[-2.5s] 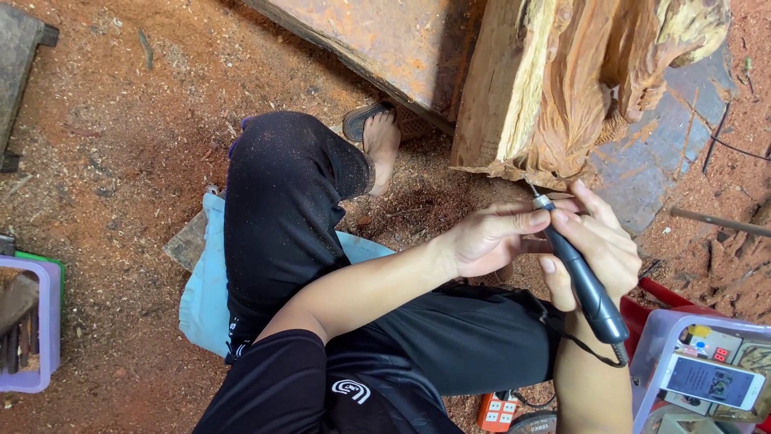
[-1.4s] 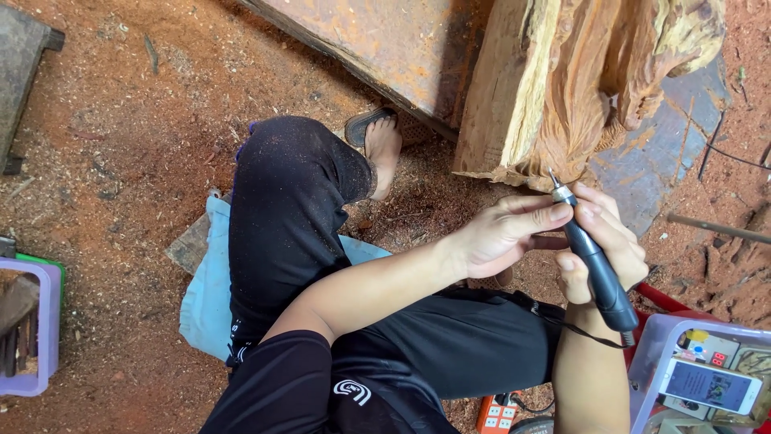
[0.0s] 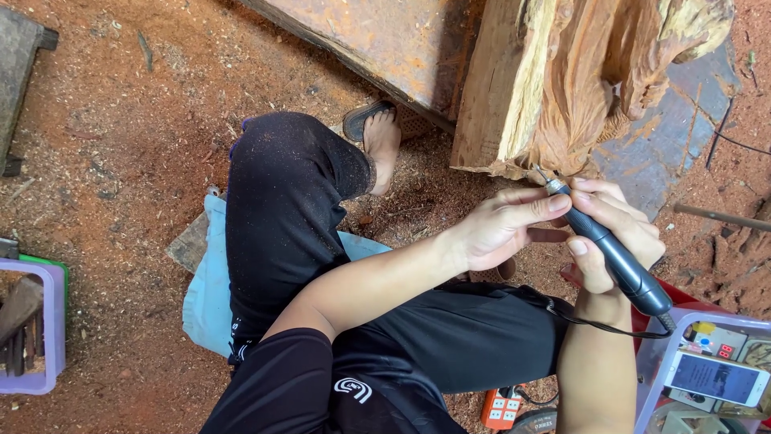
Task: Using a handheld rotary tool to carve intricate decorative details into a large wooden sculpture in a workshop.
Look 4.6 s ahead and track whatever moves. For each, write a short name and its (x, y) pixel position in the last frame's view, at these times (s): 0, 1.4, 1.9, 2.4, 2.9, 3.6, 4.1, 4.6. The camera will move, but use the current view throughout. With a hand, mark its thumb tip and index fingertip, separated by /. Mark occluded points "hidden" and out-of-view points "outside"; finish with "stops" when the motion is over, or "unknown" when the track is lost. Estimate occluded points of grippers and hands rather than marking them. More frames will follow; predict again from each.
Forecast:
black handheld rotary tool: (614, 253) (617, 244) (631, 251) (589, 258) (577, 258) (644, 224) (655, 227) (657, 231)
left hand: (559, 204)/(578, 198) (563, 196)/(582, 188) (564, 206)/(579, 197) (568, 193)/(585, 187) (553, 189)/(568, 187) (583, 175)/(588, 183) (584, 186)/(592, 183) (586, 189)/(595, 183)
right hand: (574, 242)/(579, 198) (576, 233)/(582, 187) (586, 241)/(585, 196) (549, 241)/(576, 200) (543, 238)/(566, 200) (607, 212)/(603, 167) (619, 216)/(605, 174) (622, 220)/(607, 178)

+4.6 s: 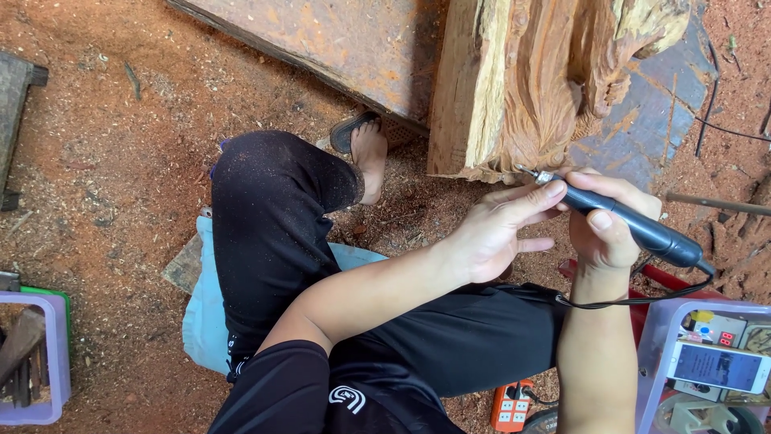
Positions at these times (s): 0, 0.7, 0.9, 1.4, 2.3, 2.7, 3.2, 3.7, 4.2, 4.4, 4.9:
black handheld rotary tool: (629, 224) (625, 221) (630, 224) (630, 220) (633, 214) (636, 211) (642, 208) (637, 208) (543, 263) (539, 259) (528, 259)
left hand: (557, 188)/(567, 181) (558, 184)/(567, 181) (558, 190)/(571, 180) (562, 185)/(572, 179) (566, 181)/(575, 180) (569, 181)/(576, 180) (570, 186)/(578, 178) (565, 188)/(575, 178) (509, 206)/(529, 200) (509, 205)/(529, 194) (502, 201)/(520, 197)
right hand: (594, 216)/(578, 175) (592, 213)/(583, 171) (596, 217)/(579, 175) (597, 215)/(583, 173) (602, 211)/(587, 170) (607, 209)/(587, 168) (614, 210)/(586, 172) (609, 210)/(582, 172) (506, 252)/(518, 212) (502, 246)/(514, 207) (491, 244)/(505, 206)

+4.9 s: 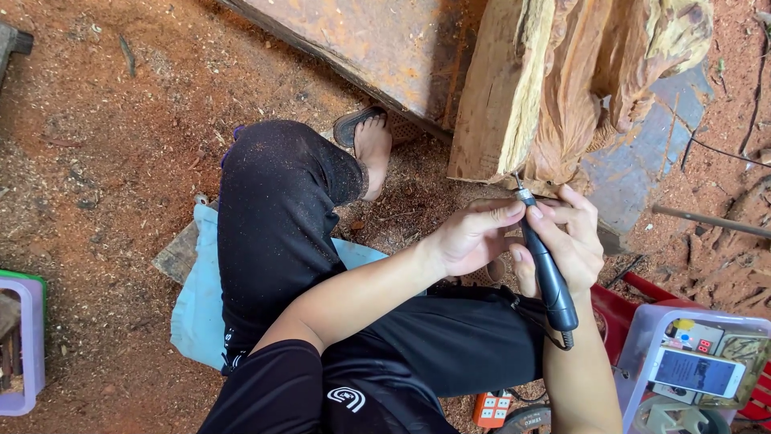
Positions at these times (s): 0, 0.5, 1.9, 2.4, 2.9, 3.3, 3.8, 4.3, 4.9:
black handheld rotary tool: (547, 265) (548, 263) (559, 263) (565, 265) (566, 262) (578, 253) (578, 257) (519, 272) (516, 266)
left hand: (522, 207)/(540, 204) (523, 206)/(542, 205) (517, 218)/(537, 210) (523, 217)/(543, 210) (527, 210)/(544, 205) (528, 204)/(548, 197) (533, 208)/(552, 202) (507, 208)/(521, 202) (509, 204)/(522, 198)
right hand: (512, 248)/(528, 213) (512, 250)/(526, 215) (522, 249)/(533, 214) (526, 248)/(533, 215) (528, 249)/(536, 211) (539, 242)/(542, 204) (543, 249)/(547, 206) (495, 251)/(515, 217) (487, 244)/(510, 210)

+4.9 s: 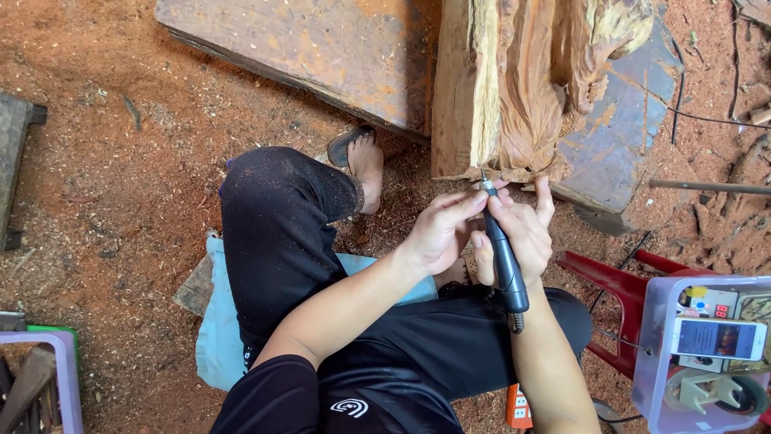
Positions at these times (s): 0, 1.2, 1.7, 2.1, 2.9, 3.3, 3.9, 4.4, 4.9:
black handheld rotary tool: (505, 251) (497, 251) (493, 258) (473, 280) (538, 288) (639, 273) (628, 288) (491, 262) (468, 237)
left hand: (491, 194)/(502, 187) (487, 194)/(499, 188) (481, 195)/(495, 199) (476, 225)/(495, 235) (482, 289)/(485, 278) (419, 379)/(436, 395) (451, 212)/(428, 196) (480, 246)/(492, 235) (473, 215)/(481, 213)
right hand: (475, 234)/(491, 199) (470, 232)/(484, 198) (464, 244)/(480, 208) (464, 266)/(488, 232) (519, 297)/(565, 270) (617, 280)/(673, 258) (613, 297)/(660, 267) (479, 277)/(510, 245) (455, 252)/(481, 212)

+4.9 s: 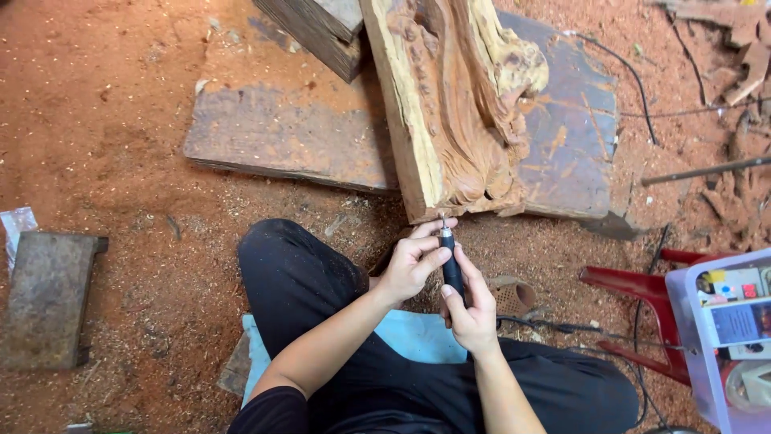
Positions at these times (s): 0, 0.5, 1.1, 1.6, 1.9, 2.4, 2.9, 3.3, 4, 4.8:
black handheld rotary tool: (452, 270) (448, 263) (438, 268) (426, 264) (427, 264) (436, 265) (458, 265) stops
left hand: (450, 250)/(458, 246) (445, 243)/(455, 235) (443, 251)/(445, 251) (430, 242)/(438, 244) (433, 242)/(440, 244) (442, 246)/(448, 250) (460, 237)/(470, 235) stops
right hand: (445, 286)/(456, 245) (441, 282)/(455, 242) (430, 284)/(450, 247) (413, 278)/(443, 242) (414, 277)/(443, 241) (421, 282)/(451, 243) (449, 283)/(465, 240) stops

